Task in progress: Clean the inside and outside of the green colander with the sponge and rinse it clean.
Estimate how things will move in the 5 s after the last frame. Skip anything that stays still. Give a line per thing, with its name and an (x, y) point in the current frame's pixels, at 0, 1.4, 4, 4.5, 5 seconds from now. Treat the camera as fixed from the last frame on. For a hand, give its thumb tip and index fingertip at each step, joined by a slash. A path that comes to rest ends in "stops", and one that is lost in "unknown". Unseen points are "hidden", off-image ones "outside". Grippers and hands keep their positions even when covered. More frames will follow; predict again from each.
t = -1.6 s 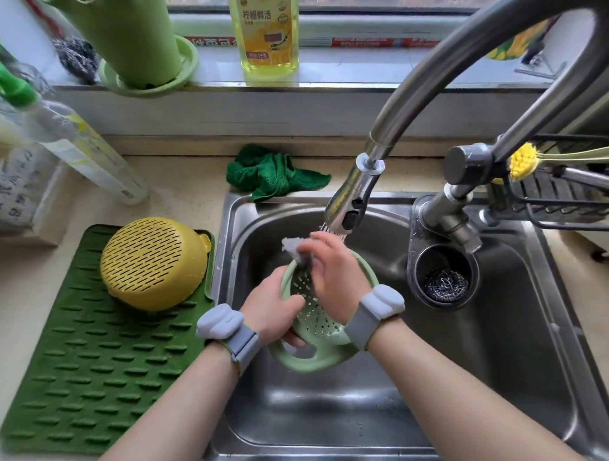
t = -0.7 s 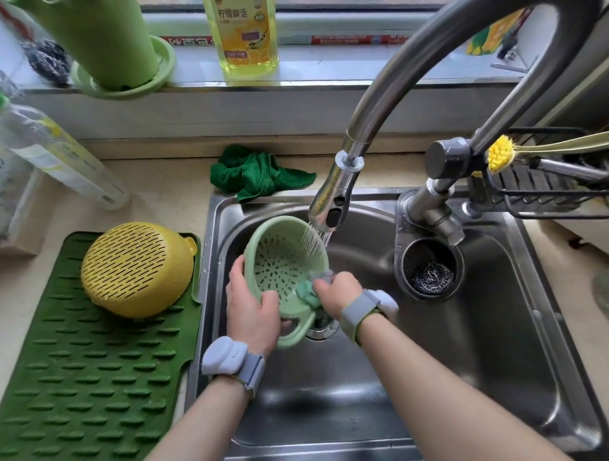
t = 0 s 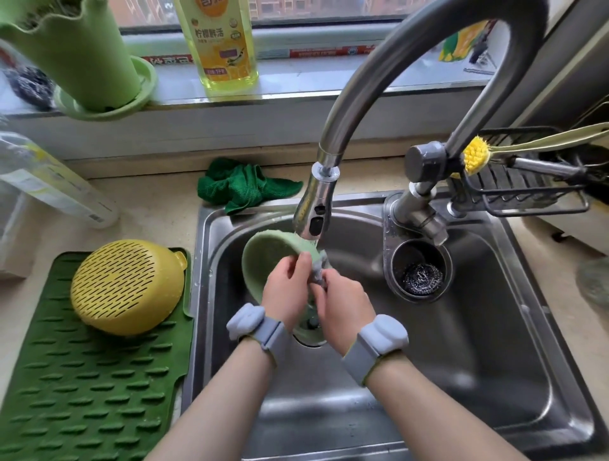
green colander: (276, 266) (285, 297) (291, 315) (281, 302) (290, 287)
gray and green sponge: (319, 270) (278, 252) (271, 256) (276, 263) (314, 250)
left hand: (310, 250)/(313, 269) (258, 280)/(264, 279) (269, 280)/(275, 288) (258, 279)/(266, 276) (274, 263)/(269, 264)
right hand: (313, 280)/(317, 283) (287, 256)/(275, 254) (283, 243)/(270, 250) (280, 263)/(271, 251) (315, 252)/(303, 247)

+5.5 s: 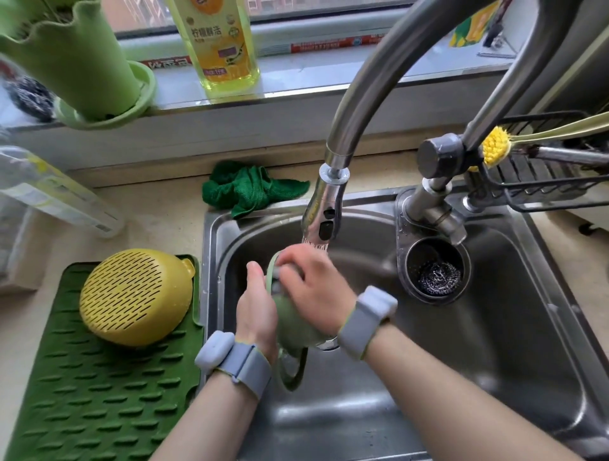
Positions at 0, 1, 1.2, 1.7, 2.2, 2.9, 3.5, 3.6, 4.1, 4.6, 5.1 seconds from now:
green colander: (295, 316) (293, 289) (283, 283) (312, 320) (307, 305) (285, 274) (312, 286) (307, 289) (311, 311) (301, 312) (294, 296)
gray and green sponge: (284, 273) (328, 260) (291, 264) (289, 270) (308, 245) (322, 283) (326, 261) (315, 270) (313, 261) (296, 264) (334, 258)
left hand: (251, 258)/(289, 283) (245, 274)/(285, 269) (246, 278)/(284, 273) (274, 260)/(305, 281) (270, 256)/(294, 279) (241, 280)/(266, 271) (286, 257)/(313, 267) (284, 258)/(313, 272) (279, 252)/(309, 289) (265, 260)/(284, 289) (254, 275)/(268, 274)
right hand: (284, 268)/(281, 275) (334, 263)/(326, 248) (306, 266)/(294, 245) (294, 253)/(284, 253) (311, 241)/(309, 256) (333, 282)/(329, 270) (341, 254)/(327, 244) (327, 266)/(316, 251) (312, 250)/(308, 254) (304, 254)/(295, 265) (338, 251)/(322, 255)

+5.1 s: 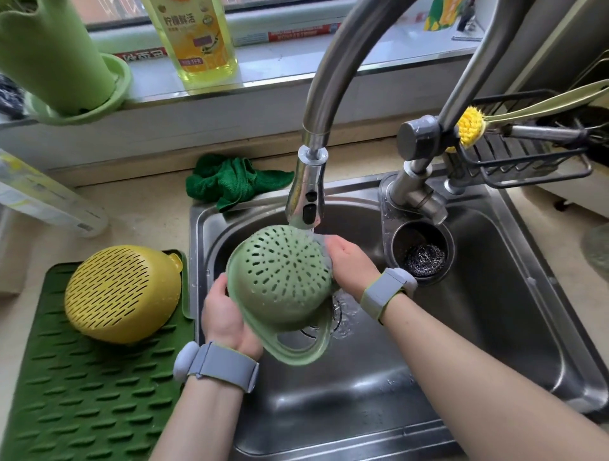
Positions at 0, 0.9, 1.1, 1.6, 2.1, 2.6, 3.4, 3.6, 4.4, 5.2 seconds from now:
green colander: (284, 283) (280, 259) (285, 268) (289, 257) (297, 305) (288, 291) (282, 301) (284, 285) (280, 279) (322, 239)
gray and green sponge: (322, 245) (287, 304) (324, 298) (304, 278) (283, 256) (322, 245) (275, 251) (317, 246) (323, 251) (350, 268)
left hand: (242, 265)/(256, 264) (236, 275)/(257, 270) (243, 271)/(263, 268) (260, 264)/(294, 265) (255, 253)/(294, 275) (242, 257)/(271, 268) (235, 273)/(278, 270) (228, 276)/(268, 264) (229, 270)/(259, 264) (300, 226)/(328, 235)
right hand: (325, 237)/(309, 243) (291, 306)/(284, 309) (327, 287)/(326, 290) (287, 282)/(284, 283) (292, 250)/(288, 250) (323, 249)/(319, 252) (284, 245)/(278, 243) (332, 259)/(326, 256) (316, 267)/(304, 258) (340, 280)/(346, 266)

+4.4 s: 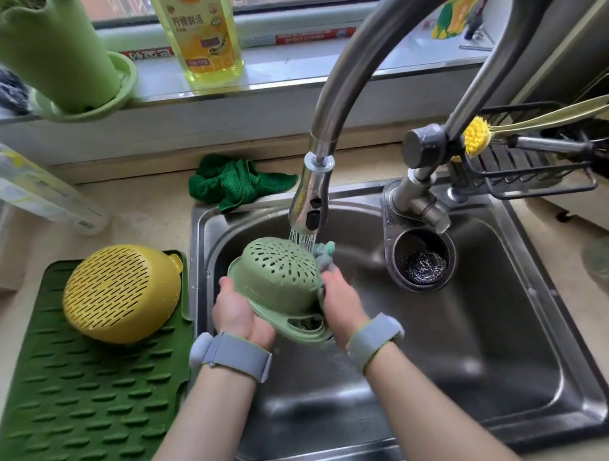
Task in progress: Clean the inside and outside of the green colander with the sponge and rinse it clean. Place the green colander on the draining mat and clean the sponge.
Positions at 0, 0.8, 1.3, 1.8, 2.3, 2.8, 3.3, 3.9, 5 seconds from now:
green colander: (280, 283) (323, 244) (303, 279) (323, 252) (292, 282) (312, 284) (311, 266) (325, 277) (111, 407)
gray and green sponge: (324, 257) (351, 275) (363, 292) (395, 290) (419, 270) (429, 266) (379, 315) (397, 319) (232, 347)
left hand: (230, 273)/(259, 267) (302, 231)/(330, 241) (281, 307)/(283, 312) (298, 277)/(297, 280) (266, 295)/(263, 299) (292, 293)/(281, 295) (285, 308)/(282, 300) (273, 303)/(283, 307) outside/(14, 432)
right hand: (316, 273)/(305, 263) (341, 287)/(348, 272) (338, 297)/(347, 303) (394, 275)/(385, 263) (417, 254)/(423, 240) (426, 246)/(434, 228) (370, 261)/(360, 297) (381, 281)/(374, 298) (215, 346)/(238, 321)

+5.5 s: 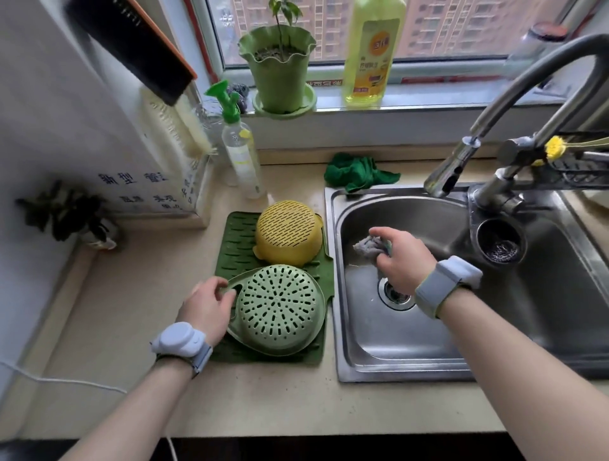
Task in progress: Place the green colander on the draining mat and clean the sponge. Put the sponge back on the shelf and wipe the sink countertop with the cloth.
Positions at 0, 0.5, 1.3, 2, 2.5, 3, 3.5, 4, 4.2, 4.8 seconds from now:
green colander: (276, 309) (253, 304) stops
gray and green sponge: (372, 248) (395, 237) (448, 237) (427, 254) (429, 264) (442, 266) (549, 199) (542, 168) (554, 165) (573, 162)
left hand: (232, 289)/(226, 283) (396, 244)/(394, 228) (451, 239)/(457, 231) (432, 251)/(432, 256) (436, 250)/(445, 261) (457, 263)/(454, 260) (551, 187)/(540, 176) (524, 179)/(516, 154) (527, 181)/(519, 162) (358, 219)/(342, 194)
right hand: (382, 253)/(369, 229) (400, 242)/(394, 225) (458, 253)/(449, 220) (447, 261)/(439, 260) (442, 266)/(444, 257) (438, 277)/(436, 280) (586, 191)/(579, 183) (571, 151)/(558, 158) (586, 157)/(571, 154) (408, 187)/(401, 169)

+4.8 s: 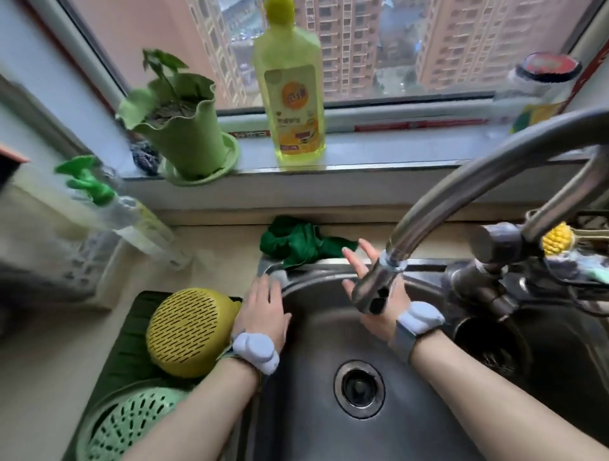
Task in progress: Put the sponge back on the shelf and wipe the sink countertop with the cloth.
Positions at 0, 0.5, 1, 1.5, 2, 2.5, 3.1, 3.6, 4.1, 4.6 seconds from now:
dark green cloth: (300, 241) (340, 238) (300, 263) (401, 257) (269, 280) (262, 381) outside outside outside outside
left hand: (292, 310)/(276, 274) (281, 297)/(259, 261) (276, 335)/(250, 289) (272, 331)/(257, 294) (262, 396)/(244, 377) (235, 378)/(232, 367) outside outside outside outside
right hand: (350, 278)/(346, 249) (326, 255)/(332, 244) (289, 297)/(282, 278) (389, 265)/(414, 254) (255, 293)/(260, 279) (242, 423)/(247, 398) outside outside (590, 377)/(580, 357) outside

